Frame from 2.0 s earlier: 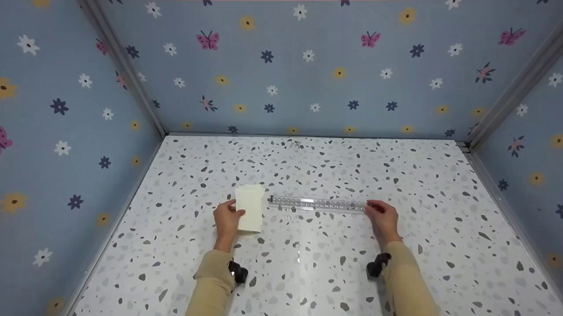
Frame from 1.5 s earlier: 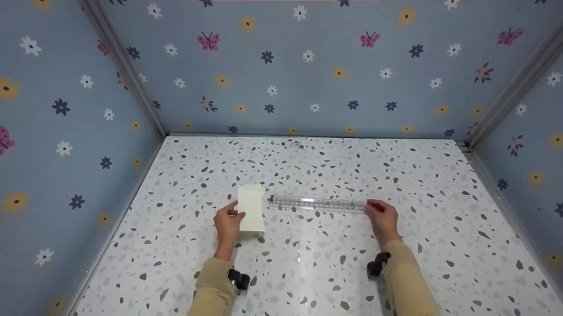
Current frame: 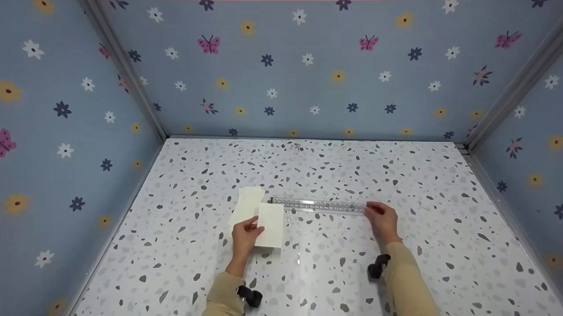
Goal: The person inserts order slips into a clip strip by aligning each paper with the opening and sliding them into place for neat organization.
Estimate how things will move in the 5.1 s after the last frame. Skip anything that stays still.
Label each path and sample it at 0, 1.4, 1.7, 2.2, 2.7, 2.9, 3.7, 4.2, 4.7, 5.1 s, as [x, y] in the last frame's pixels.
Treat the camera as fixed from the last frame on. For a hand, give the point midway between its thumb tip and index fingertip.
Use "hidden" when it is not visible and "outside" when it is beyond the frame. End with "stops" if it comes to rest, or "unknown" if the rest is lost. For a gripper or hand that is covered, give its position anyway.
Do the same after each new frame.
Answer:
cream paper order slip: [270, 225] [278, 224] [279, 224] [280, 224] [282, 224] [283, 224] [285, 225] [287, 225] [289, 225] [293, 226]
left hand: [254, 218] [262, 217] [263, 215] [265, 214] [267, 214] [268, 214] [270, 215] [272, 215] [275, 215] [278, 215]

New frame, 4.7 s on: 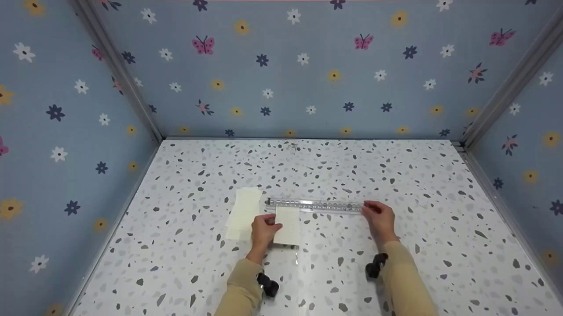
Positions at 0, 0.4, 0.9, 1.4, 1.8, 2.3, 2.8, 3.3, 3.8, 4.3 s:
cream paper order slip: [287, 226] [291, 226] [293, 226] [295, 226] [298, 226] [301, 226] [305, 227] [308, 226] [313, 226] [317, 226]
left hand: [272, 216] [275, 216] [278, 216] [280, 216] [282, 216] [286, 216] [290, 216] [293, 216] [297, 216] [302, 215]

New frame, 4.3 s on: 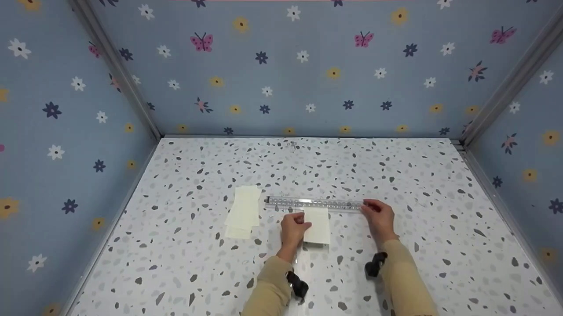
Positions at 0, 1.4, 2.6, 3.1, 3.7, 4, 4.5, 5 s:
cream paper order slip: [317, 225] [325, 226] [332, 226] [335, 227] [338, 227] [341, 228] [344, 228] [348, 227]
left hand: [301, 213] [310, 215] [317, 215] [320, 215] [323, 216] [325, 216] [328, 216] [332, 216]

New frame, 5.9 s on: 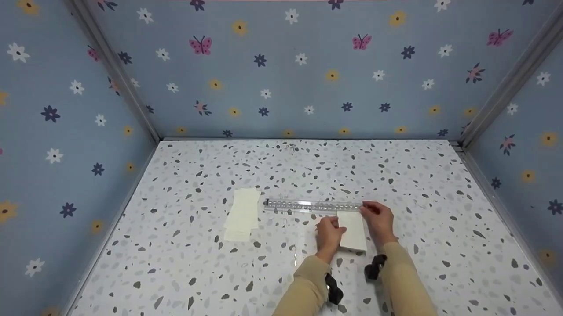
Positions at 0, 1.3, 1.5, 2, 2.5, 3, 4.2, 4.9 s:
left hand: [335, 219] [338, 219] [338, 219] [337, 218] [327, 216] [313, 214] [264, 206] [241, 202]

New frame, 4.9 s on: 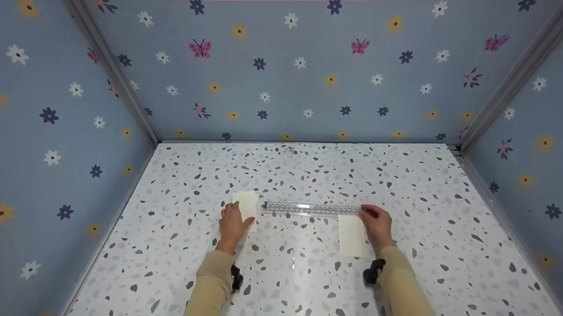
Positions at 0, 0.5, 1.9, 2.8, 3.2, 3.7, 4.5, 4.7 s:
left hand: [239, 205] [233, 204] [232, 208] [231, 207] [228, 203] [228, 201] [234, 205] [237, 208]

